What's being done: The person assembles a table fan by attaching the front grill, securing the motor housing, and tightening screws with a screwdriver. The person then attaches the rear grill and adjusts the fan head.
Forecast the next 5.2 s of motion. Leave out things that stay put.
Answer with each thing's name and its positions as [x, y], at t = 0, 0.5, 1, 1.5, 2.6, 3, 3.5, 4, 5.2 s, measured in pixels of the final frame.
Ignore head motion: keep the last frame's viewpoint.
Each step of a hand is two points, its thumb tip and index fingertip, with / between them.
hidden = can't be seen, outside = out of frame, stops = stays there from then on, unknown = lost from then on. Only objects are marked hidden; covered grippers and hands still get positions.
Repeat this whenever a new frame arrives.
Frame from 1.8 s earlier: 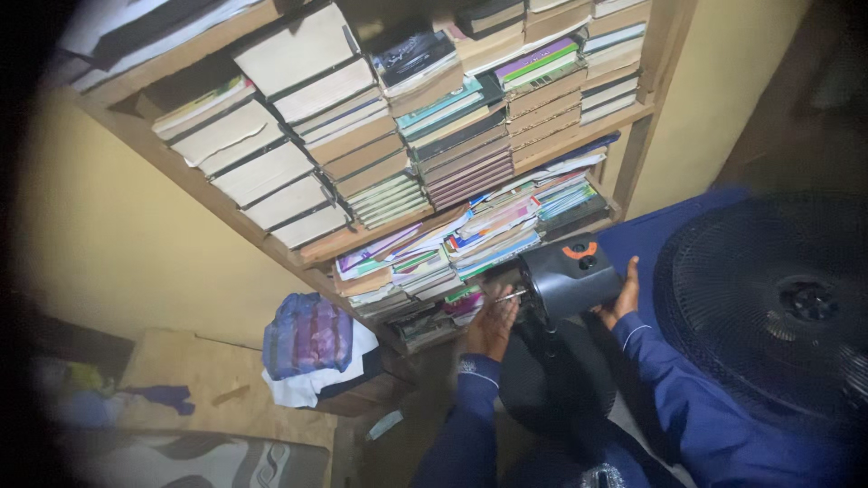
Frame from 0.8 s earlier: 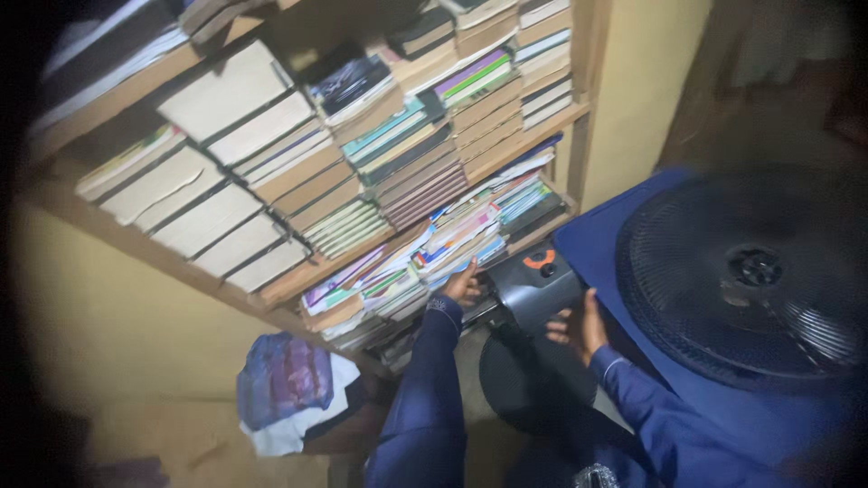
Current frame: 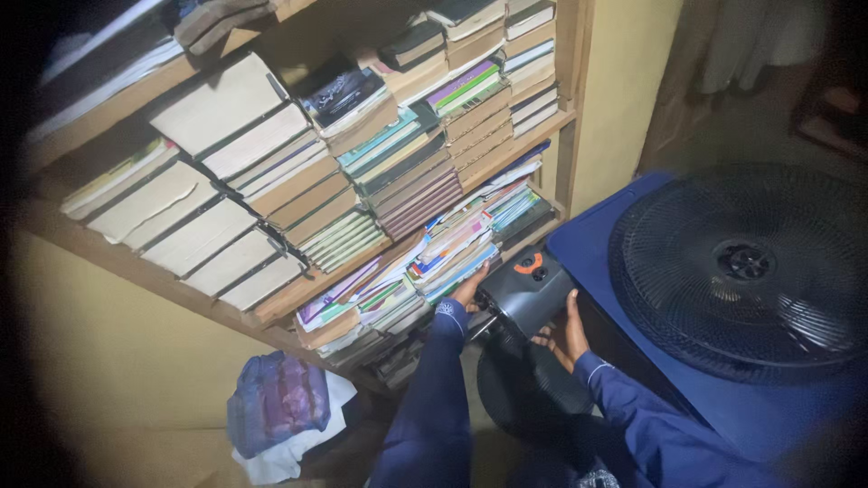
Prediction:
black fan motor housing on stand: [529, 289] [524, 284] [527, 280] [527, 284] [514, 271] [513, 270] [511, 272] [511, 271] [510, 282]
left hand: [485, 262]/[478, 266] [485, 276]/[476, 283] [484, 290]/[489, 293] [480, 286]/[510, 292] [472, 277]/[502, 273] [469, 309]/[483, 310] [519, 312]/[535, 307] [519, 309]/[531, 309] [521, 326]/[524, 319]
right hand: [575, 292]/[544, 295] [569, 279]/[561, 283] [569, 270]/[563, 277] [564, 269]/[549, 276] [549, 252]/[530, 262] [571, 277]/[559, 289] [536, 329]/[527, 321] [525, 332]/[520, 321] [532, 339]/[526, 333]

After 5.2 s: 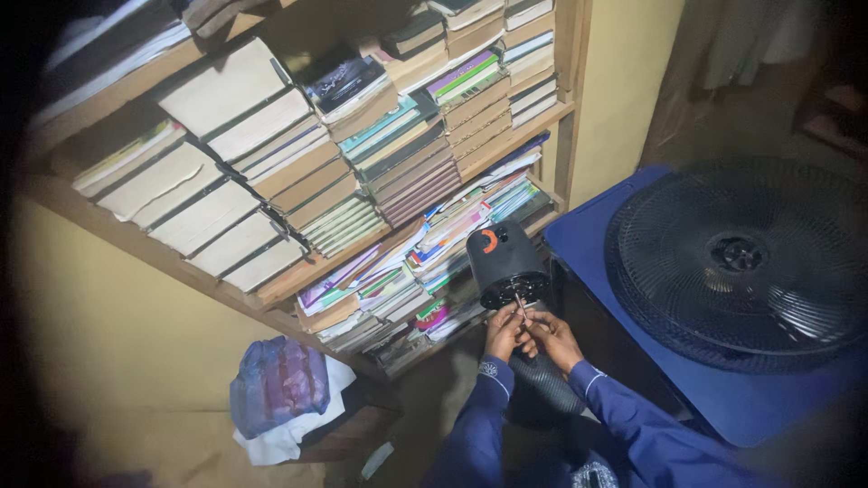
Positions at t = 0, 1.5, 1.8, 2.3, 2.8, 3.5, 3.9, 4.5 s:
black fan motor housing on stand: [507, 264] [505, 263] [505, 262] [508, 262] [509, 262] [524, 268] stops
left hand: [519, 311]/[523, 304] [519, 310]/[530, 308] [519, 309]/[529, 309] [524, 307]/[531, 308] [509, 305]/[532, 309] [620, 309]/[637, 323] [648, 299]/[648, 309] [625, 292]/[602, 294]
right hand: [529, 323]/[524, 318] [526, 317]/[535, 321] [532, 310]/[537, 314] [533, 309]/[539, 311] [540, 314]/[543, 313] [668, 320]/[666, 319] [728, 326]/[747, 328] [798, 318]/[851, 325]

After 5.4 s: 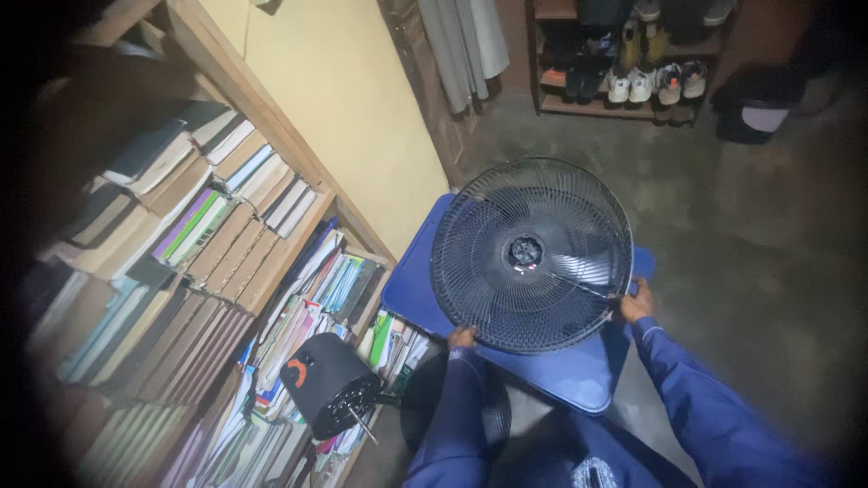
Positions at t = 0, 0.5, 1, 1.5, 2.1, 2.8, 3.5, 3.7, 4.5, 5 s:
round black fan grill with centre hole: [526, 253] [511, 217] [496, 215] [455, 234] [428, 245] [431, 264] [439, 307] [441, 311] [452, 385] outside
left hand: [478, 319]/[455, 324] [504, 297]/[481, 286] [488, 308]/[466, 288] [465, 352]/[435, 327] [427, 375]/[405, 354] [297, 325]/[265, 324] [303, 307]/[290, 273] [309, 318]/[295, 279] [335, 346]/[319, 305] [266, 476]/[259, 422]
right hand: [603, 290]/[626, 269] [587, 272]/[608, 256] [567, 289]/[580, 267] [541, 314]/[537, 296] [520, 331]/[516, 312] [538, 342]/[534, 313] [527, 248]/[548, 211] [468, 222]/[465, 173] [431, 240]/[396, 226] [379, 361]/[327, 351]

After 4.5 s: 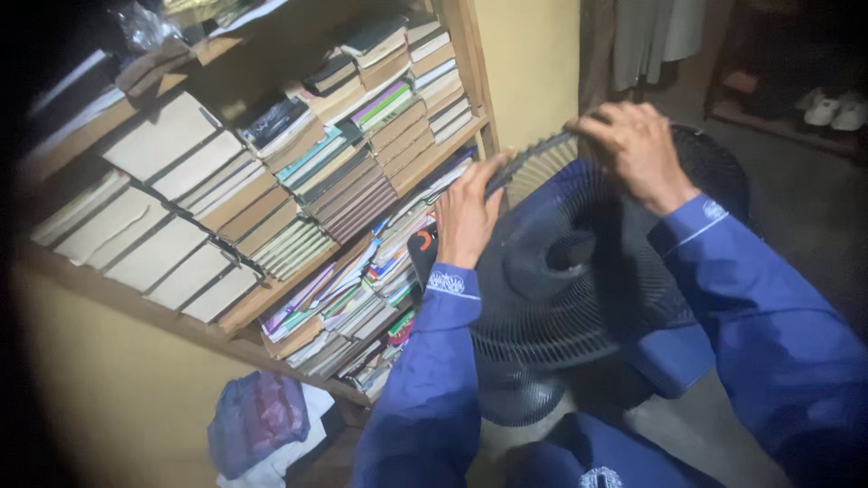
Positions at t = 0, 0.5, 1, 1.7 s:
round black fan grill with centre hole: [570, 252] [509, 307] [461, 319] [449, 299]
left hand: [504, 187]/[508, 151] [436, 250]/[451, 208] [398, 279]/[409, 240] [397, 274]/[412, 246]
right hand: [593, 141]/[572, 121] [526, 212]/[496, 190] [478, 241]/[448, 221] [467, 249]/[441, 228]

